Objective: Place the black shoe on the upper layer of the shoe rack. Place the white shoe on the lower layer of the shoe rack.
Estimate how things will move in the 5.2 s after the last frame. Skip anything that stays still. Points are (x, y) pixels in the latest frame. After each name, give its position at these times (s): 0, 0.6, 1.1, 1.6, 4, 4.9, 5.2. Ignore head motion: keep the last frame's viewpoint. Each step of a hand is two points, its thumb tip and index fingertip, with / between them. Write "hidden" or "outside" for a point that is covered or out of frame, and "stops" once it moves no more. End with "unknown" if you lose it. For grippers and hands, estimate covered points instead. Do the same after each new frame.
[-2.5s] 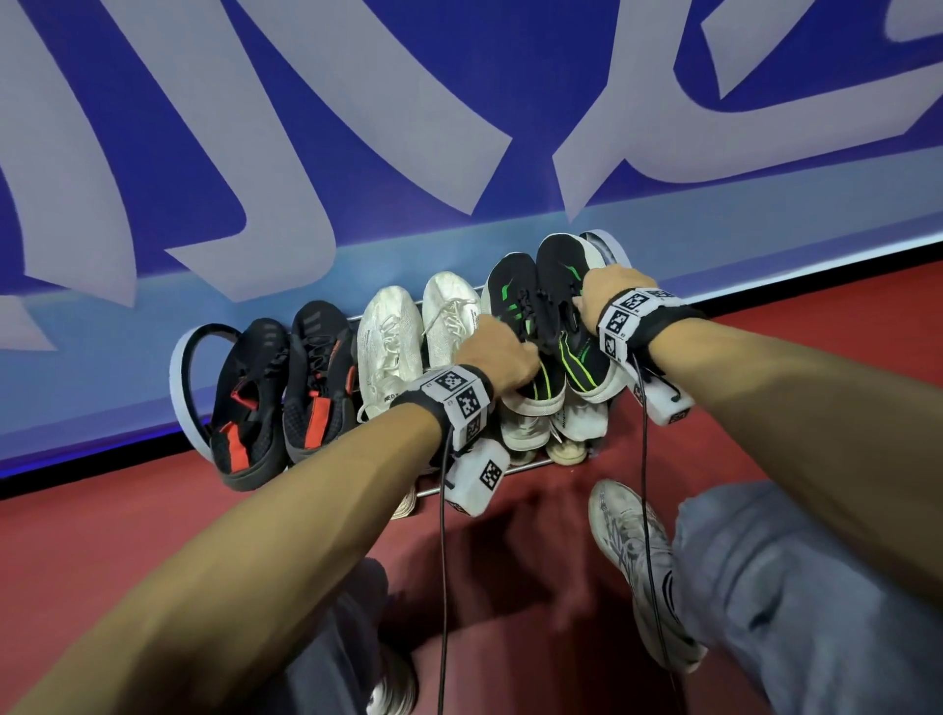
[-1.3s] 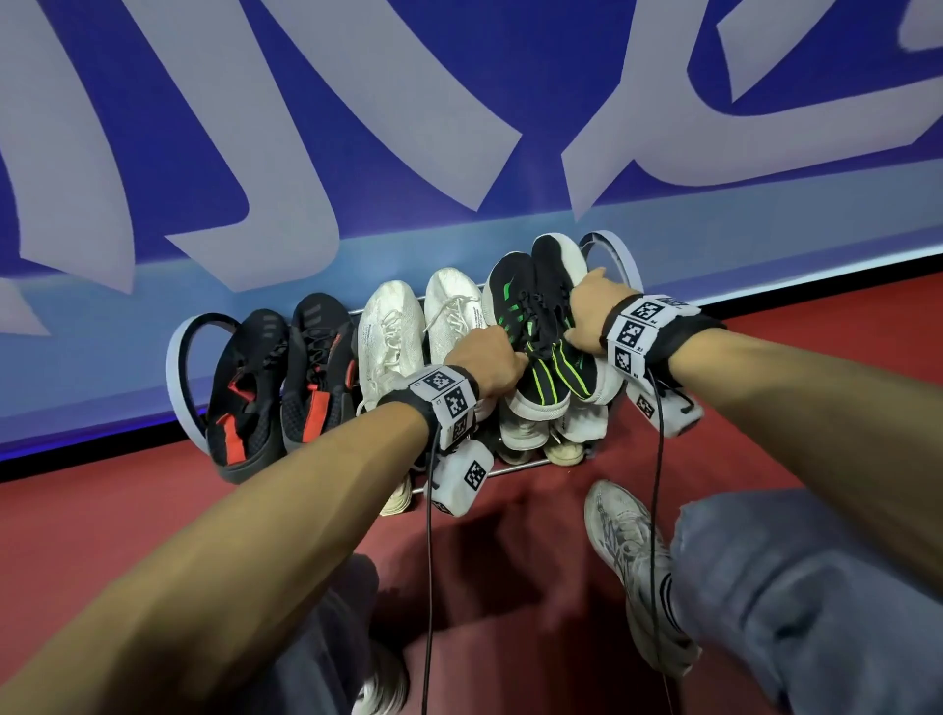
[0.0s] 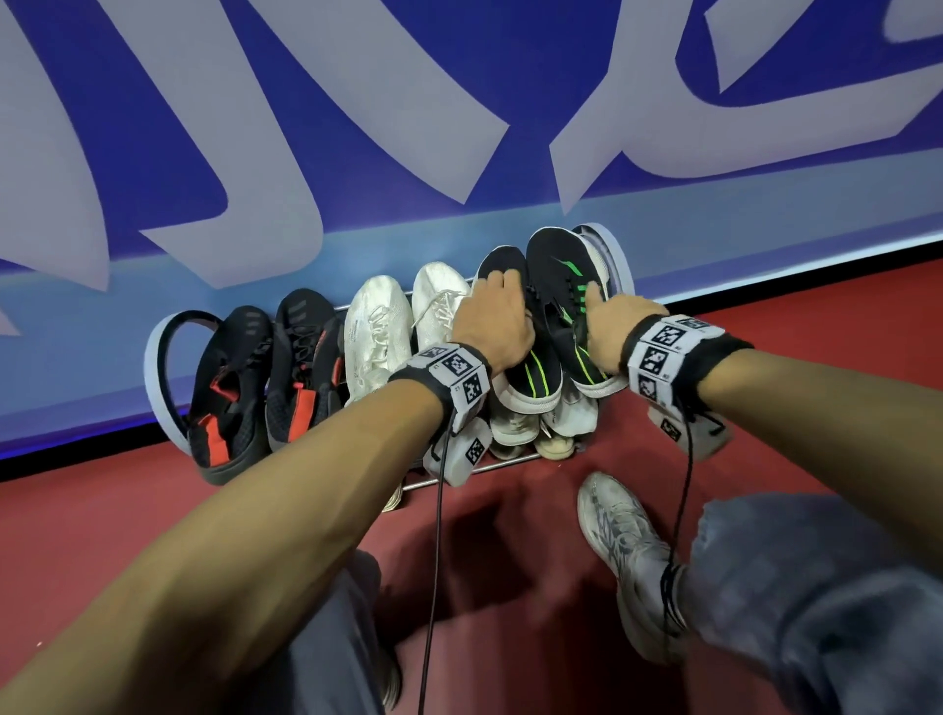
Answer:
black shoe with green stripes: (519, 327) (503, 305) (511, 330) (515, 314) stops
left hand: (521, 311)/(511, 290) (577, 321)/(607, 283) (559, 323)/(545, 278) (546, 412)/(519, 327) (270, 561)/(270, 529) (335, 493)/(313, 445) (342, 502)/(324, 448)
right hand: (597, 333)/(595, 268) (612, 354)/(617, 315) (574, 328)/(595, 334) (577, 380)/(573, 361) (360, 514)/(355, 451) (353, 501)/(365, 443) (358, 491)/(352, 452)

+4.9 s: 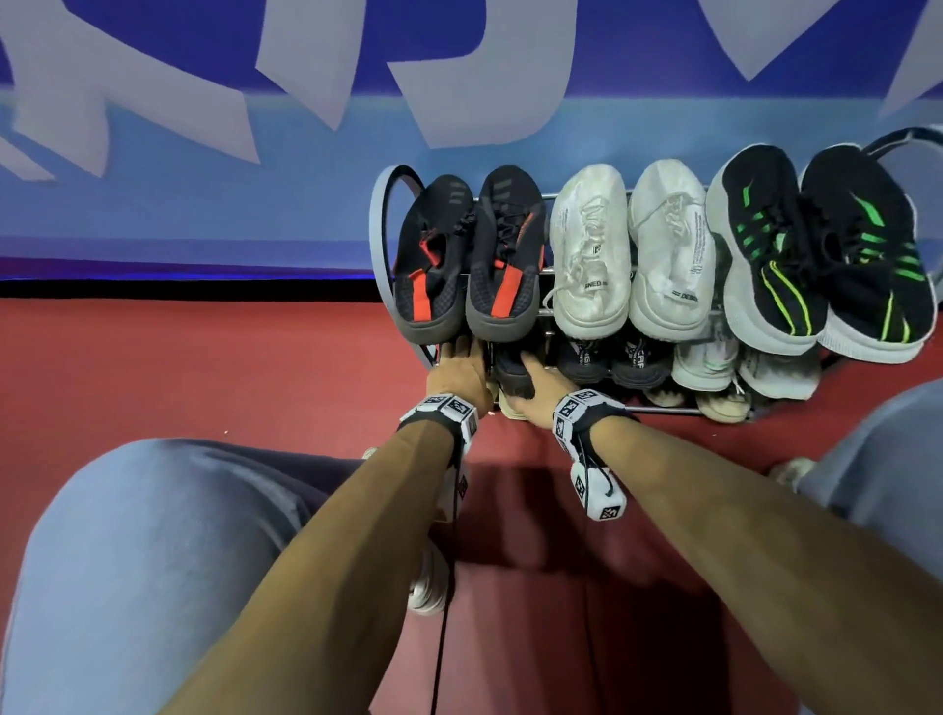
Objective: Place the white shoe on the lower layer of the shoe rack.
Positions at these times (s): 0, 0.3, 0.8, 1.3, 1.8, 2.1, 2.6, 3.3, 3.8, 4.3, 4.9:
white shoe with mint accents: (706, 358) (706, 358) (706, 358) (706, 358) (716, 361) (715, 362) (715, 361) (720, 383) (738, 399) stops
white shoe with mint accents: (779, 373) (779, 373) (779, 373) (779, 373) (779, 373) (788, 371) (791, 374) (829, 398) (872, 433) (876, 424) (872, 456)
left hand: (492, 385)/(480, 334) (495, 396)/(489, 339) (551, 390)/(557, 328) (615, 397)/(621, 338) (696, 422)/(721, 349) (686, 408)/(714, 344) (718, 393)/(718, 347) (740, 434)/(719, 404) (746, 444)/(723, 423) (739, 453)/(723, 427) (747, 452)/(725, 426)
right hand: (506, 398)/(526, 347) (512, 391)/(512, 352) (616, 388)/(614, 366) (749, 421)/(763, 376) (749, 395)/(728, 397) (777, 382)/(770, 394) (773, 395)/(763, 398) (828, 422)/(816, 429) (900, 448)/(891, 465) outside (942, 409)/outside

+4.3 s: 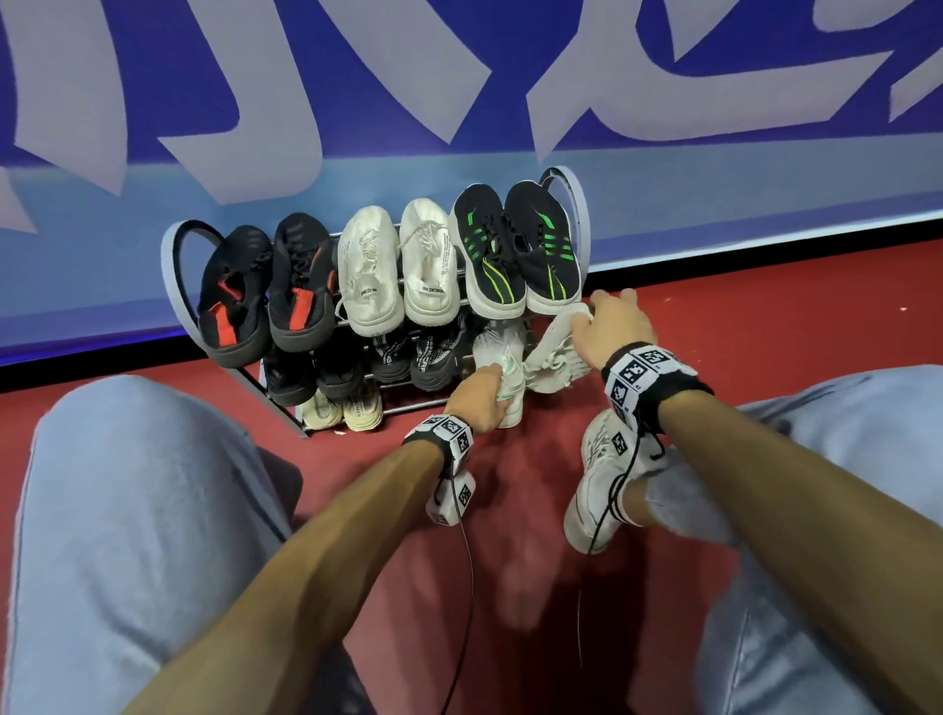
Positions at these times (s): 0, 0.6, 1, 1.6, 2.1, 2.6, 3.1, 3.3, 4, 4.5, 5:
white shoe with mint accents: (501, 364) (500, 366) (491, 358) (490, 389) (492, 364) (490, 365) (503, 370) (501, 371) stops
white shoe with mint accents: (558, 351) (563, 373) (536, 385) (520, 377) (542, 406) (534, 391) (552, 376) (550, 375) (544, 377) stops
left hand: (510, 400)/(498, 385) (512, 397)/(497, 383) (515, 399)/(503, 377) (510, 393)/(512, 383) (495, 395)/(497, 378) (507, 396)/(489, 401) (509, 395)/(493, 410) (503, 401)/(504, 405) (437, 359)/(441, 380) (452, 358)/(454, 366) (494, 399)/(501, 406)
right hand: (582, 315)/(594, 311) (584, 332)/(588, 323) (541, 338)/(534, 326) (537, 371)/(539, 332) (556, 403)/(567, 392) (550, 385)/(572, 371) (568, 373)/(575, 359) (570, 370)/(573, 356) (564, 371)/(563, 355) (562, 375)/(567, 359) (557, 366)/(548, 348)

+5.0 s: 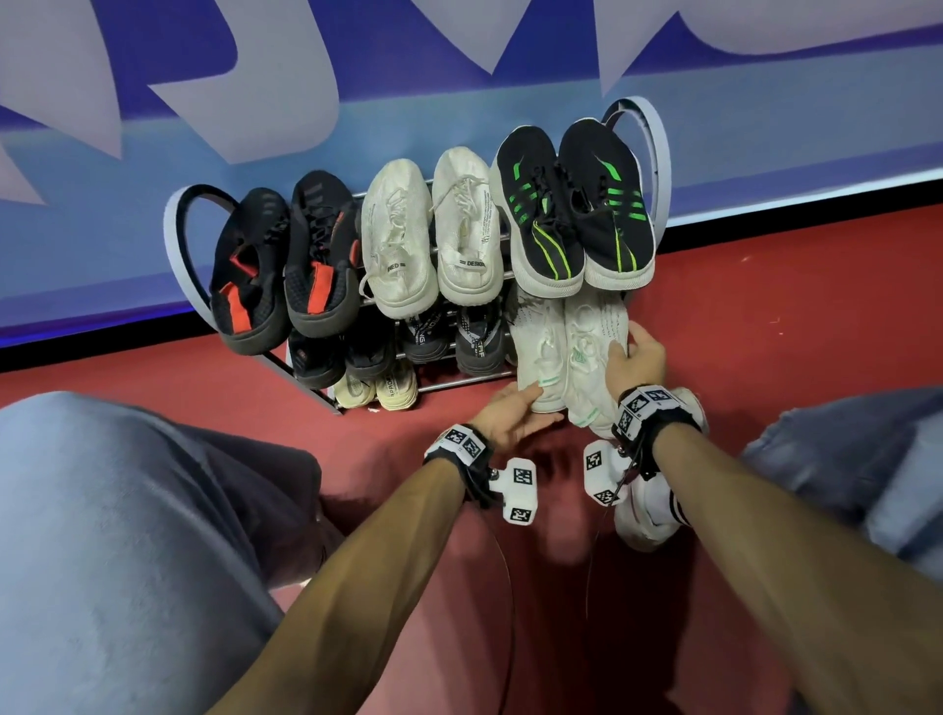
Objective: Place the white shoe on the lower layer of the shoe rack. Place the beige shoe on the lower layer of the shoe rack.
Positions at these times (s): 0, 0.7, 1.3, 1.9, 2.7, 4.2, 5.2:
white shoe with mint accents: (541, 349) (542, 340) (537, 326) (537, 328) (539, 327) (543, 317) (545, 318)
white shoe with mint accents: (594, 357) (583, 335) (581, 328) (585, 325) (590, 320) stops
left hand: (542, 385)/(549, 392) (545, 368)/(539, 371) (535, 331)/(533, 341) (533, 336)/(533, 343) (538, 340)/(538, 341) (549, 318)/(557, 347) (425, 442)/(418, 438)
right hand: (617, 348)/(607, 326) (602, 311)/(607, 322) (589, 287)/(588, 305) (592, 320)/(605, 314) (612, 325)/(612, 330) (584, 308)/(581, 325) (495, 421)/(498, 411)

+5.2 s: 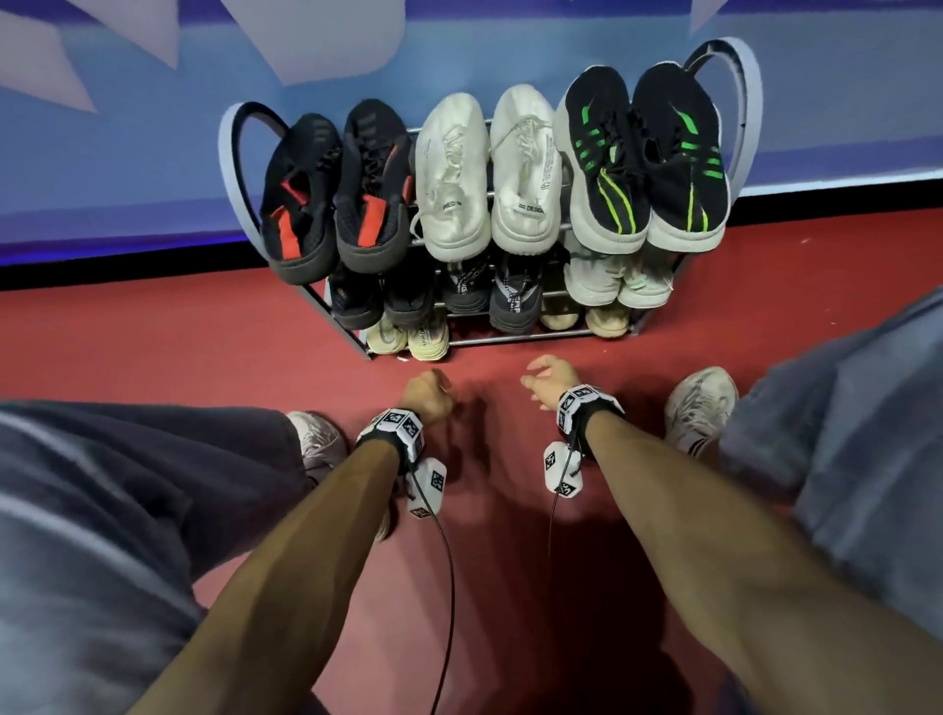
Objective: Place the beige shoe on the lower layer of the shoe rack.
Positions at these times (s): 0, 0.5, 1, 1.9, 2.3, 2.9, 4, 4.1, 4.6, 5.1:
beige shoe: (558, 314) (558, 314) (561, 313) (546, 326) (546, 331) (526, 364) (512, 395) (516, 394) (530, 400) (515, 382)
beige shoe: (607, 320) (607, 320) (607, 320) (590, 334) (595, 340) (586, 343) stops
left hand: (454, 393)/(446, 389) (438, 391)/(434, 378) (477, 391)/(476, 383) (543, 341)/(541, 349) (537, 349)/(539, 356) (496, 424)/(502, 431) (487, 393)/(471, 377) (492, 390)/(480, 372) (533, 401)/(515, 359) (495, 445)/(484, 432)
right hand: (525, 380)/(529, 370) (545, 357)/(556, 318) (562, 329)/(552, 323) (583, 343)/(571, 351) (588, 356)/(578, 370) (561, 368)/(564, 387) (539, 429)/(560, 401) (542, 430)/(563, 400) (510, 459)/(510, 458) (502, 437)/(506, 445)

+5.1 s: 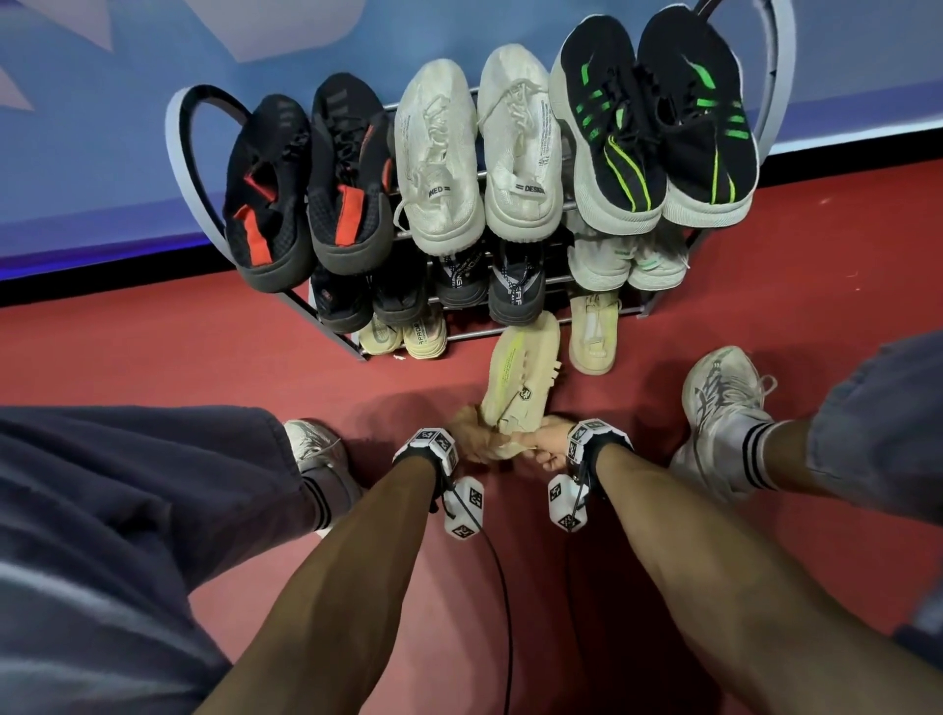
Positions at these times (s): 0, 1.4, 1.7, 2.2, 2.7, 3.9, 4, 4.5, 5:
beige shoe: (522, 377) (541, 362) (541, 338) (563, 324) (569, 321) (579, 311) (580, 310) (557, 304) (557, 304)
beige shoe: (594, 332) (604, 326) (604, 330) (604, 329) (616, 315) (625, 304) stops
left hand: (504, 445)/(491, 431) (516, 390)/(516, 415) (529, 359)/(529, 375) (553, 331)/(545, 335) (578, 344)/(552, 328) (592, 350)/(564, 302) (596, 353)/(565, 305) (507, 381)/(485, 337) (478, 401)/(462, 353)
right hand: (511, 436)/(516, 444) (612, 340)/(608, 354) (611, 355)/(623, 356) (611, 353)/(620, 349) (622, 321)/(628, 315) (615, 317)/(626, 314) (617, 315)/(628, 313) (553, 337)/(551, 343) (540, 343)/(539, 308)

